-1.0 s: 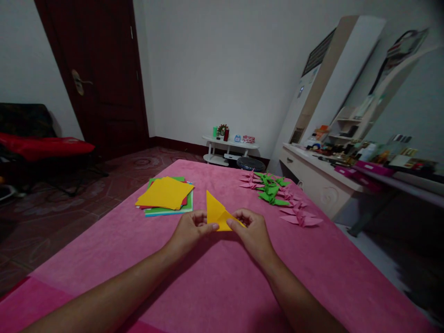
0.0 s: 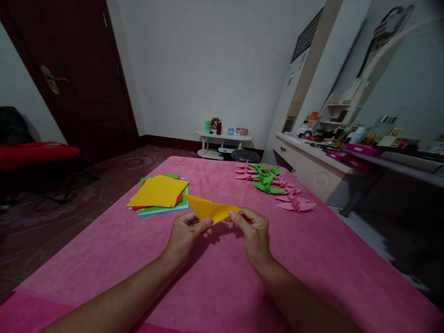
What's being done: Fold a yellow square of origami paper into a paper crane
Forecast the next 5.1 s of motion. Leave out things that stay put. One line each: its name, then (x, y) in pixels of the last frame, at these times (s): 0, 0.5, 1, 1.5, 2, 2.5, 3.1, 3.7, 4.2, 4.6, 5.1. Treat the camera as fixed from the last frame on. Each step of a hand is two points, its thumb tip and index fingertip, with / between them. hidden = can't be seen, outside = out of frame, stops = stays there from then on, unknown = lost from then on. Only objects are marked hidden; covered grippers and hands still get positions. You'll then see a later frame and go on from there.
folded yellow origami paper: (211, 210) (212, 211) (224, 218) (224, 225) (209, 201) (215, 207) (217, 206) (221, 203) (214, 204) (217, 207) (216, 212)
left hand: (214, 219)/(212, 222) (215, 222)/(213, 226) (217, 227)/(213, 242) (222, 239)/(213, 246) (213, 215)/(212, 228) (218, 220)/(215, 229) (199, 205)/(192, 216) (210, 213)/(214, 222) (217, 217)/(216, 230) (221, 222)/(218, 235) (215, 229)/(212, 238)
right hand: (233, 211)/(231, 221) (225, 214)/(224, 209) (222, 221)/(224, 223) (225, 224)/(225, 225) (213, 220)/(213, 227) (219, 225)/(217, 233) (224, 226)/(222, 233) (223, 221)/(221, 231) (215, 221)/(220, 227) (221, 219)/(222, 229) (247, 199)/(247, 205)

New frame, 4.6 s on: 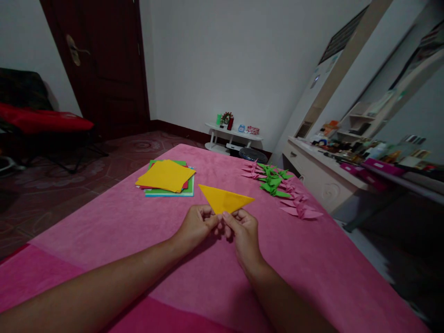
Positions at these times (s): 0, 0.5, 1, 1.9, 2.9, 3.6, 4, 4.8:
folded yellow origami paper: (224, 200) (223, 204) (218, 202) (219, 218) (235, 231) (231, 225) (230, 224) (216, 223)
left hand: (227, 214)/(222, 227) (219, 221)/(215, 228) (213, 204)/(211, 213) (215, 208)/(210, 219) (220, 228)/(235, 211) (228, 238)/(229, 231) (224, 237)/(224, 235) (218, 235)/(214, 238)
right hand: (226, 211)/(226, 221) (256, 197)/(255, 202) (224, 210)/(224, 217) (225, 207)/(228, 219) (234, 219)/(229, 213) (231, 222)/(225, 220) (229, 220)/(226, 213) (221, 228)/(221, 229)

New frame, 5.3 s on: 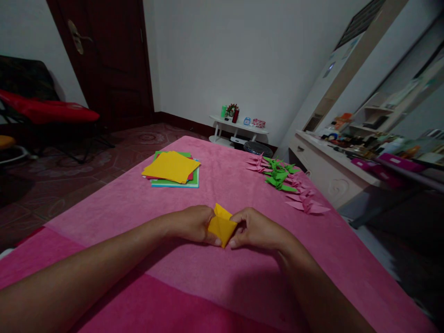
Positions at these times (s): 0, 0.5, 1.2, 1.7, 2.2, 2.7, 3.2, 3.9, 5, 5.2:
folded yellow origami paper: (222, 226) (230, 229) (235, 203) (231, 197) (227, 202) (220, 212) (218, 211) (220, 215) (221, 221) (222, 223)
right hand: (230, 250)/(225, 242) (231, 248)/(227, 247) (226, 218)/(226, 218) (224, 211)/(224, 206) (229, 208)/(230, 202) (226, 214)/(229, 196) (228, 209)/(234, 197) (232, 205)/(230, 210) stops

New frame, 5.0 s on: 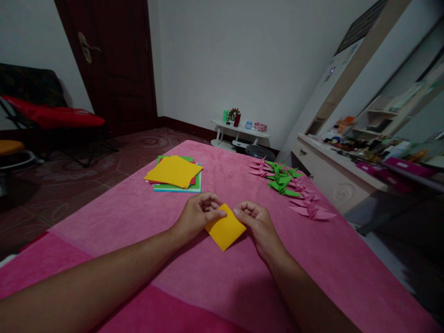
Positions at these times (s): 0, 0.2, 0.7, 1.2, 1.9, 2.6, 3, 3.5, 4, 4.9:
folded yellow origami paper: (225, 228) (226, 229) (227, 230) (223, 234) (225, 230) (236, 215) (234, 225) (232, 224) (226, 224) (226, 214)
left hand: (227, 214)/(221, 206) (228, 215)/(223, 208) (230, 214)/(226, 212) (229, 207)/(227, 202) (232, 215)/(229, 218) (233, 220)/(222, 228) (228, 219)/(220, 232) (218, 201)/(221, 225) (230, 226)/(229, 220) (219, 204)/(207, 212)
right hand: (234, 210)/(237, 214) (234, 211)/(235, 214) (234, 211)/(234, 216) (227, 217)/(230, 221) (230, 214)/(233, 219) (248, 203)/(248, 209) (243, 208)/(247, 215) (241, 208)/(243, 215) (242, 209)/(241, 221) (240, 216)/(240, 225)

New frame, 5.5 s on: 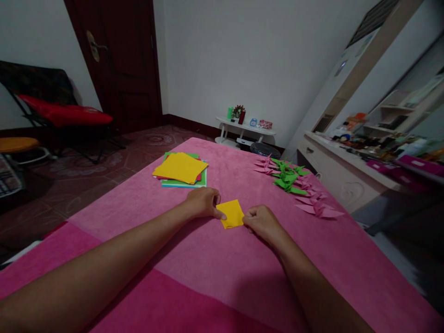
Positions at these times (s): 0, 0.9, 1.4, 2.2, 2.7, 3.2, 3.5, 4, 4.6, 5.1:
folded yellow origami paper: (230, 214) (230, 219) (233, 229) stops
left hand: (226, 219)/(216, 206) (234, 207)/(229, 206) (238, 224)/(243, 222) (237, 233)/(238, 228) (229, 238)/(242, 225) (229, 244)/(242, 229) (229, 247)/(242, 230) (228, 250)/(241, 231) stops
right hand: (247, 220)/(247, 227) (247, 219)/(250, 226) (242, 211)/(240, 214) (240, 212)/(241, 213) (199, 308)/(218, 244) (189, 309)/(219, 243) (192, 312)/(226, 243) (215, 307)/(240, 246) (206, 316)/(226, 245) (246, 218)/(241, 208)

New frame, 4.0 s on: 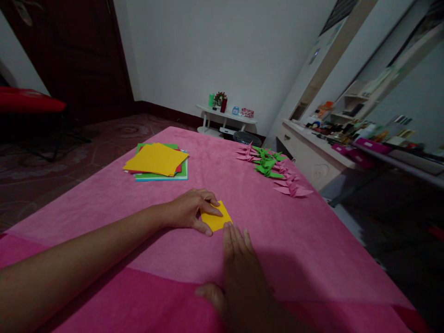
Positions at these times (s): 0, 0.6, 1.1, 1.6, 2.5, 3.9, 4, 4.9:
folded yellow origami paper: (216, 216) (217, 215) (217, 216) (224, 206) (238, 204) (244, 202) (243, 202) (239, 206)
left hand: (210, 237)/(223, 217) (210, 235)/(224, 216) (212, 237)/(224, 216) (214, 231)/(217, 221) (223, 199)/(230, 198) (225, 222)/(230, 220) (225, 222)/(230, 221) (225, 218)/(233, 215)
right hand: (199, 291)/(221, 231) (190, 301)/(209, 232) (228, 204)/(223, 196) (227, 201)/(233, 199) (251, 201)/(254, 205) (215, 221)/(223, 194) (214, 228)/(223, 197) (239, 204)/(241, 194)

